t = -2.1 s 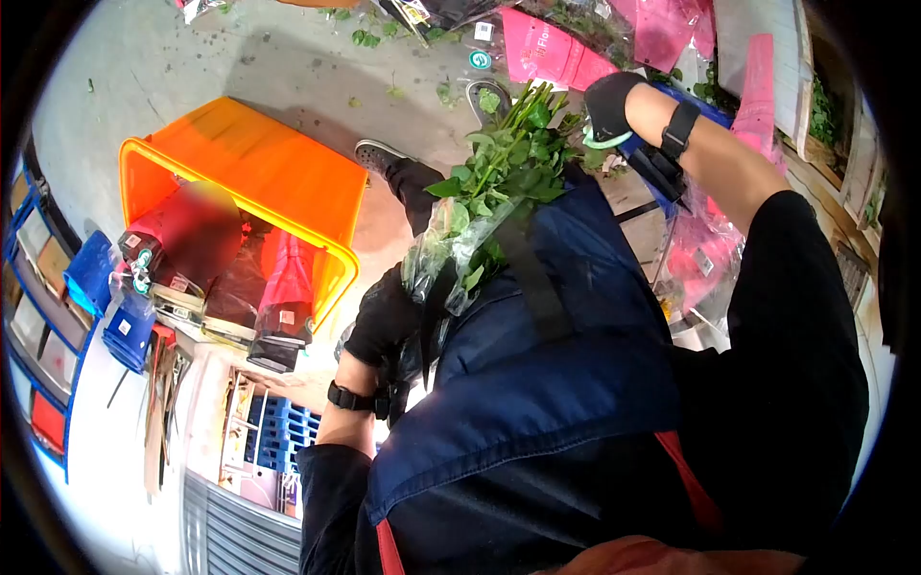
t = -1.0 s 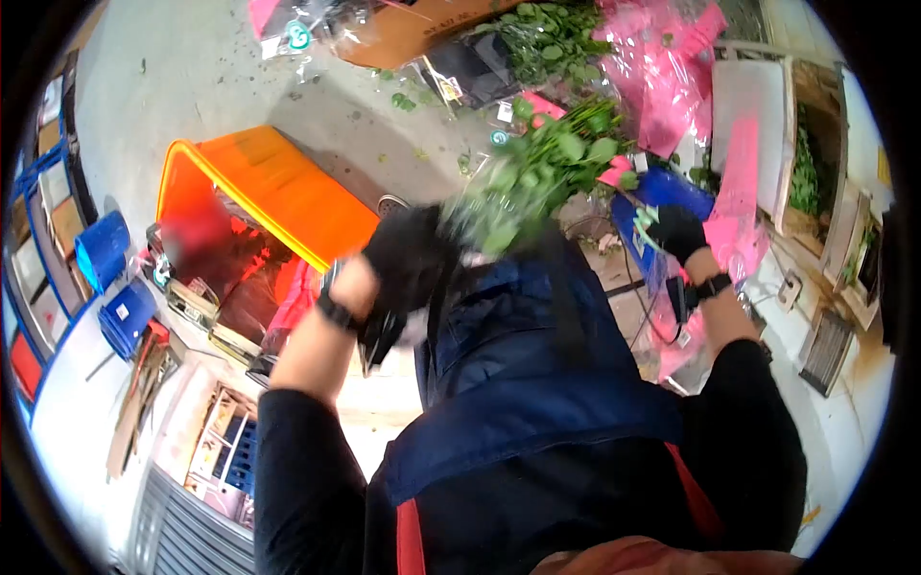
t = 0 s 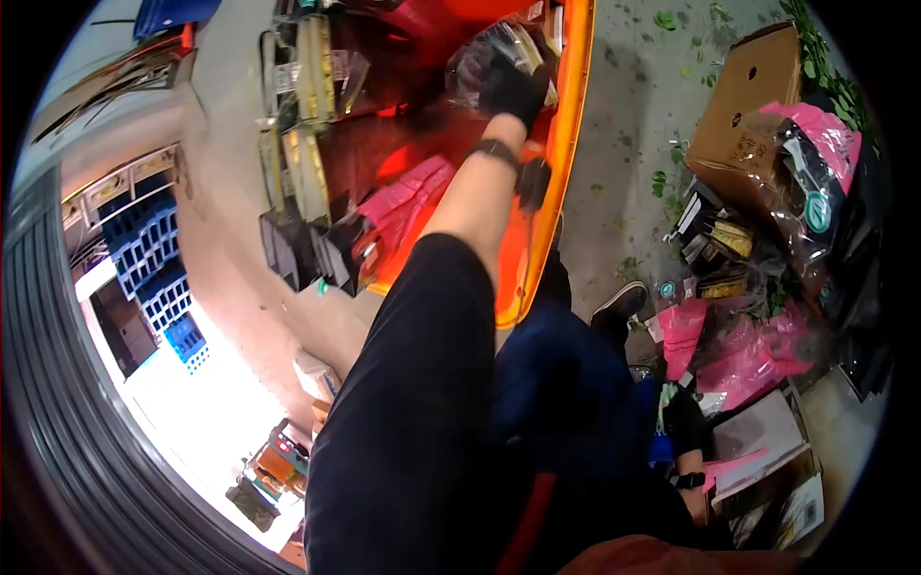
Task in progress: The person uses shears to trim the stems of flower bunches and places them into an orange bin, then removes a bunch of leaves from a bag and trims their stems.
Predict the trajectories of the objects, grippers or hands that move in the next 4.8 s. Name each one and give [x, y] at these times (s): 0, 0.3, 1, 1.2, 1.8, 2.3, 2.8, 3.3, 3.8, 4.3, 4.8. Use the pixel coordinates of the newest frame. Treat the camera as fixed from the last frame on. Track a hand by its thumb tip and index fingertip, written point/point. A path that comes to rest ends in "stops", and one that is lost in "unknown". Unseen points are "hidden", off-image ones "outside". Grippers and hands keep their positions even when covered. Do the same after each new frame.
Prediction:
mint-green handled shears: [663, 407] [636, 392] [694, 312] [721, 411] [727, 471] [796, 449] [836, 453] [772, 456] [738, 455] [723, 468] [685, 465]
yellow rose bunch in clear sleeve: [492, 65] [501, 73] [588, 264] [603, 293] [661, 291] [662, 310] [631, 318] [608, 366] [597, 390] [592, 399] [577, 406]
left hand: [540, 67]/[499, 63] [528, 74]/[504, 69] [540, 499]/[561, 487] [548, 458]/[516, 408] [655, 452]/[656, 422] [665, 515]/[672, 475] [622, 504]/[625, 488] [610, 495]/[616, 493] [604, 501]/[606, 493] [607, 497]/[611, 491] [606, 490]/[605, 484]
right hand: [664, 402]/[669, 396] [632, 393]/[642, 393] [664, 340]/[635, 299] [688, 432]/[676, 388] [737, 472]/[705, 469] [796, 451]/[794, 431] [824, 463]/[846, 456] [769, 467]/[778, 462] [734, 464]/[740, 463] [717, 477]/[725, 472] [686, 469]/[692, 464]

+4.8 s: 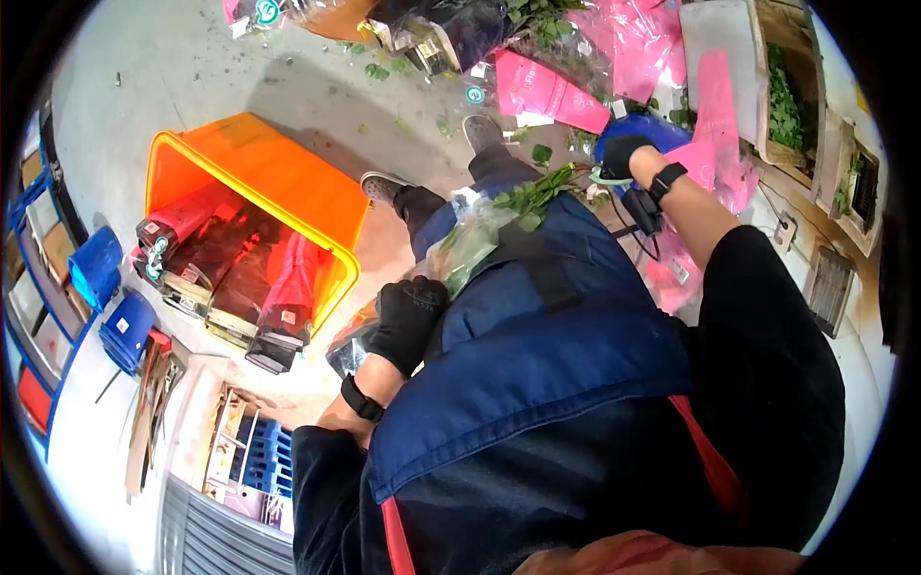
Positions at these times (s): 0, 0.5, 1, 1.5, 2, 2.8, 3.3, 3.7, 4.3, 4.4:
mint-green handled shears: [600, 175] [603, 177] [605, 177] [495, 161] [421, 189] [371, 184] [258, 242] [380, 238] [479, 204] [484, 200]
yellow rose bunch in clear sleeve: [463, 252] [455, 260] [445, 20] [444, 3] stops
leafy yellow rose bunch in clear sleeve: hidden hidden hidden [188, 219] [201, 190] [185, 272] [237, 376] [296, 397] [329, 379] [355, 353]
left hand: [431, 301]/[427, 296] [429, 302]/[424, 299] [483, 20]/[478, 16] [301, 244]/[306, 241] [229, 174]/[221, 174] [223, 263]/[222, 250] [308, 370]/[280, 341] [361, 382]/[338, 336] [375, 325]/[368, 301] [381, 310]/[375, 288]
right hand: [602, 176]/[614, 164] [594, 208]/[594, 198] [605, 186]/[619, 176] [500, 170]/[503, 160] [422, 201]/[427, 191] [370, 190]/[373, 181] [276, 242]/[250, 221] [393, 237]/[374, 214] [497, 200]/[477, 173] [509, 202]/[497, 174]

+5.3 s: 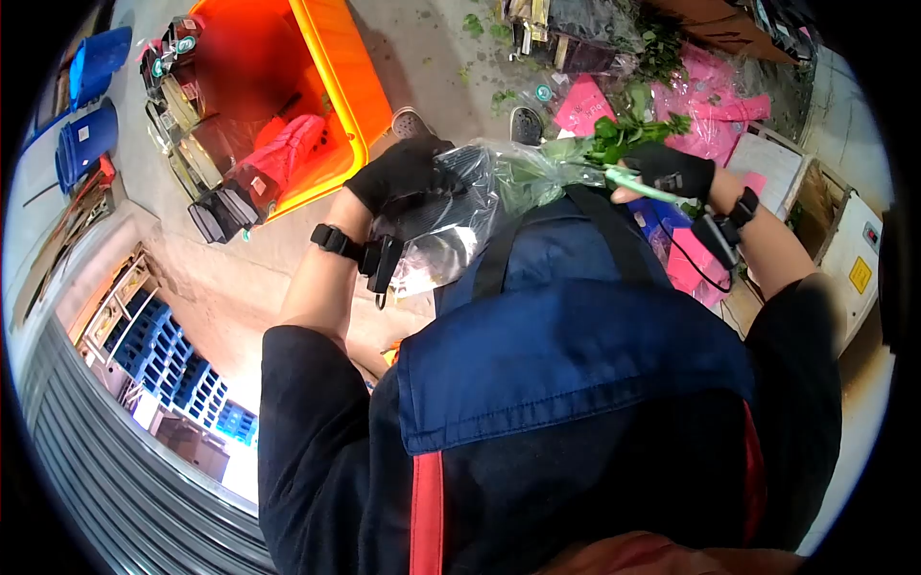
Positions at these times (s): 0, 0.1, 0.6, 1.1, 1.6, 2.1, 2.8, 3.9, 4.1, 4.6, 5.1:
mint-green handled shears: [623, 178] [613, 177] [618, 175] [647, 142] [637, 88] [642, 115] [627, 183] [610, 168] [601, 169] [676, 189] [620, 190]
leafy yellow rose bunch in clear sleeve: [486, 194] [488, 191] [489, 192] [469, 185] [482, 181] [498, 187] [512, 201] [505, 203] [504, 202] [539, 162] [613, 33]
left hand: [452, 183]/[458, 162] [456, 185]/[458, 165] [456, 183]/[455, 163] [428, 200]/[421, 184] [436, 213]/[433, 199] [468, 210]/[452, 191] [490, 211]/[479, 199] [495, 206]/[484, 196] [495, 204]/[487, 192] [549, 128]/[538, 115] [608, 93]/[603, 78]
right hand: [618, 201]/[633, 188] [608, 199]/[628, 183] [622, 192]/[620, 168] [646, 160]/[649, 146] [646, 106]/[664, 99] [654, 124]/[664, 115] [636, 184]/[643, 183] [616, 170]/[626, 167] [609, 167]/[614, 164] [670, 183]/[683, 192] [612, 192]/[628, 198]

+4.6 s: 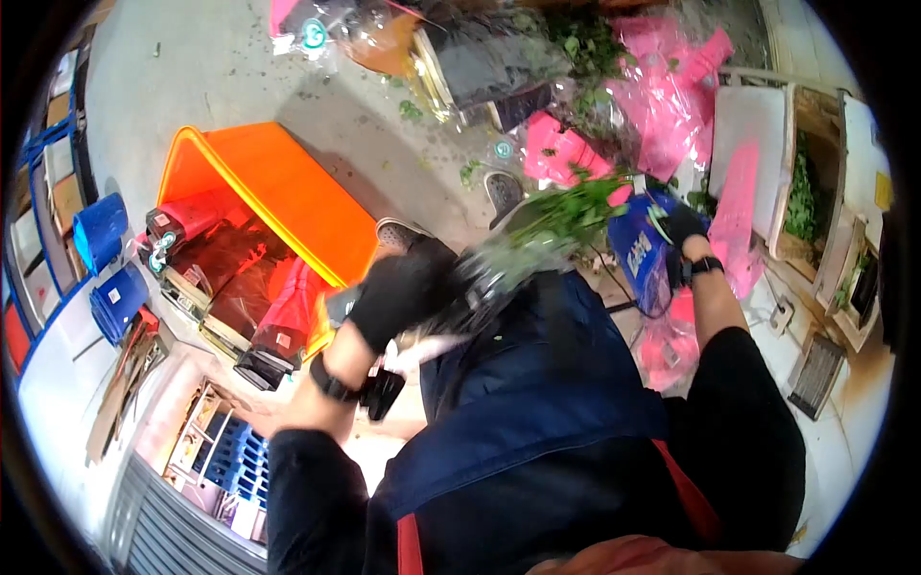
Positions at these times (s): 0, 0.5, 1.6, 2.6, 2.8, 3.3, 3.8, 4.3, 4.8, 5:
mint-green handled shears: [658, 218] [598, 248] [314, 275] [239, 277] [237, 270] [244, 324] [270, 269] [268, 257] [315, 226] [320, 216]
leafy yellow rose bunch in clear sleeve: [497, 270] [530, 77] [470, 61] stops
slim yellow rose bunch in clear sleeve: hidden [233, 319] [233, 319] [241, 296] [233, 291] [252, 325] [257, 320] [328, 338] [344, 328] [340, 322]
left hand: [458, 287]/[447, 272] [515, 199]/[506, 181] [279, 350]/[283, 353] [287, 346]/[290, 349] [282, 356]/[284, 354] [258, 322]/[270, 308] [245, 340]/[245, 328] [319, 374]/[313, 362] [336, 370]/[328, 362] [337, 368]/[329, 359]
right hand: [648, 217]/[668, 215] [588, 256]/[610, 251] [314, 286]/[319, 268] [241, 283]/[242, 279] [236, 276]/[237, 268] [244, 333]/[241, 312] [282, 286]/[267, 260] [250, 246]/[275, 260] [304, 203]/[312, 224] [310, 196]/[315, 215]

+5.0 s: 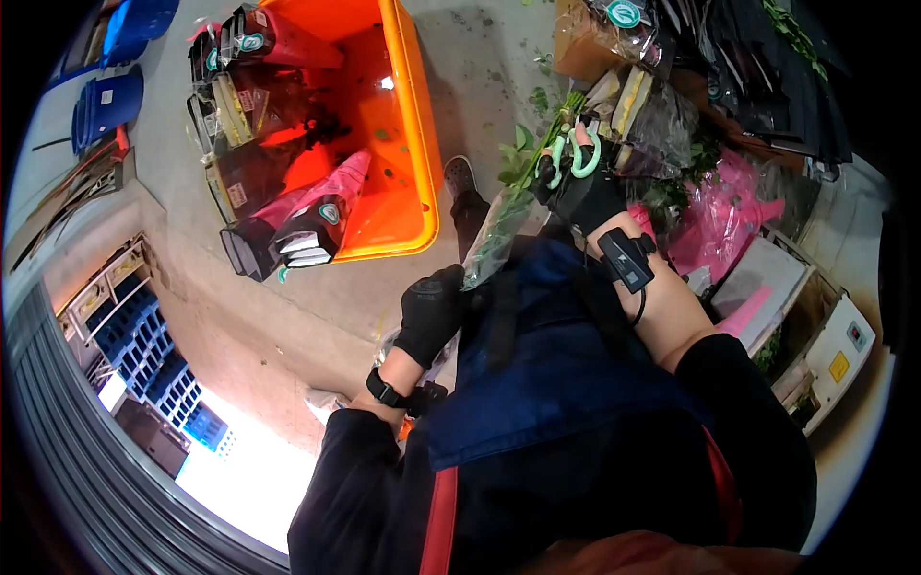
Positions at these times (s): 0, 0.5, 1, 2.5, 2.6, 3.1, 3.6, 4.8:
mint-green handled shears: [570, 147] [591, 172] [566, 238] [647, 237] [619, 216] [493, 116] [386, 95] [682, 204]
slim yellow rose bunch in clear sleeve: [486, 247] [480, 257] [484, 275] [610, 189] [610, 189] [610, 189] hidden hidden
yellow rose bunch in loose clear wrap: [245, 111] [245, 111] [245, 111] [245, 111] [245, 111] [263, 109] [283, 148] [489, 244]
left hand: [473, 293]/[465, 279] [462, 299]/[451, 291] [469, 289]/[464, 269] [373, 81]/[376, 81] [300, 74]/[300, 76] [258, 121]/[259, 131] [281, 161]/[288, 172] [426, 322]/[411, 273]
right hand: [579, 125]/[563, 141] [592, 178]/[585, 171] [582, 251]/[574, 221] [648, 241]/[650, 239] [618, 221]/[618, 212] [491, 126]/[501, 111] [384, 113]/[387, 114] [645, 253]/[663, 208]

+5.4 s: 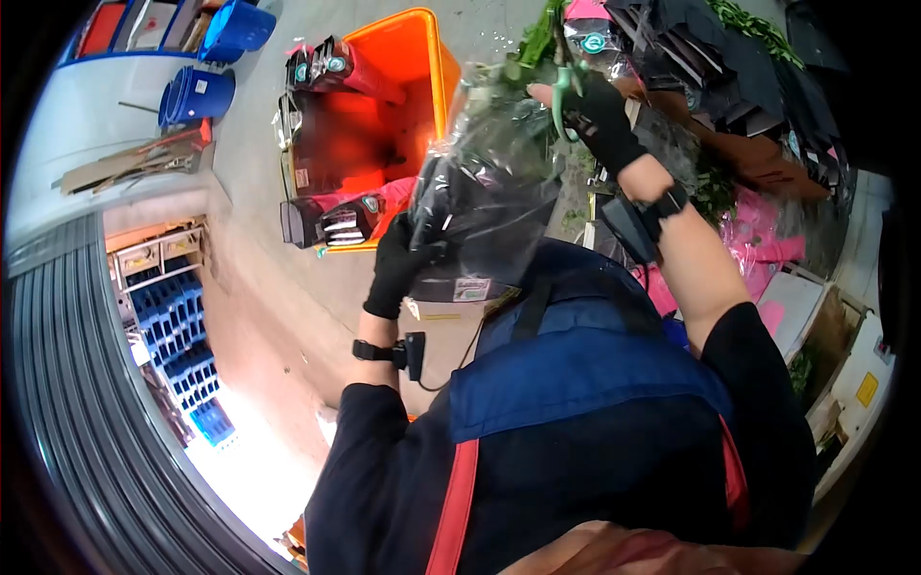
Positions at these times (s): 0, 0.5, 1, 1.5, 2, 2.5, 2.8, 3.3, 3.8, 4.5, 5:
mint-green handled shears: [564, 83] [546, 168] [622, 148] [595, 212] [680, 135] [685, 213] [700, 241] [693, 239] [711, 264] [628, 238] [449, 157]
yellow rose bunch in loose clear wrap: [489, 187] [524, 172] [490, 156] [521, 160] [516, 170] [538, 247] [549, 250] [564, 246] [580, 237] [584, 204] hidden
left hand: [438, 248]/[427, 219] [473, 210]/[463, 180] [424, 197]/[426, 174] [425, 179]/[429, 161] [435, 192]/[438, 169] [469, 253]/[479, 230] [485, 251]/[496, 230] [512, 251]/[524, 229] [544, 226]/[548, 209] [393, 183]/[395, 187] [350, 211]/[351, 216]
right hand: [550, 103]/[572, 90] [528, 186]/[529, 173] [598, 146]/[611, 138] [589, 210]/[586, 207] [672, 139]/[684, 126] [689, 226]/[700, 217] [700, 251]/[714, 246] [694, 248]/[703, 249] [711, 271]/[724, 274] [629, 246]/[643, 241] [455, 162]/[458, 147]

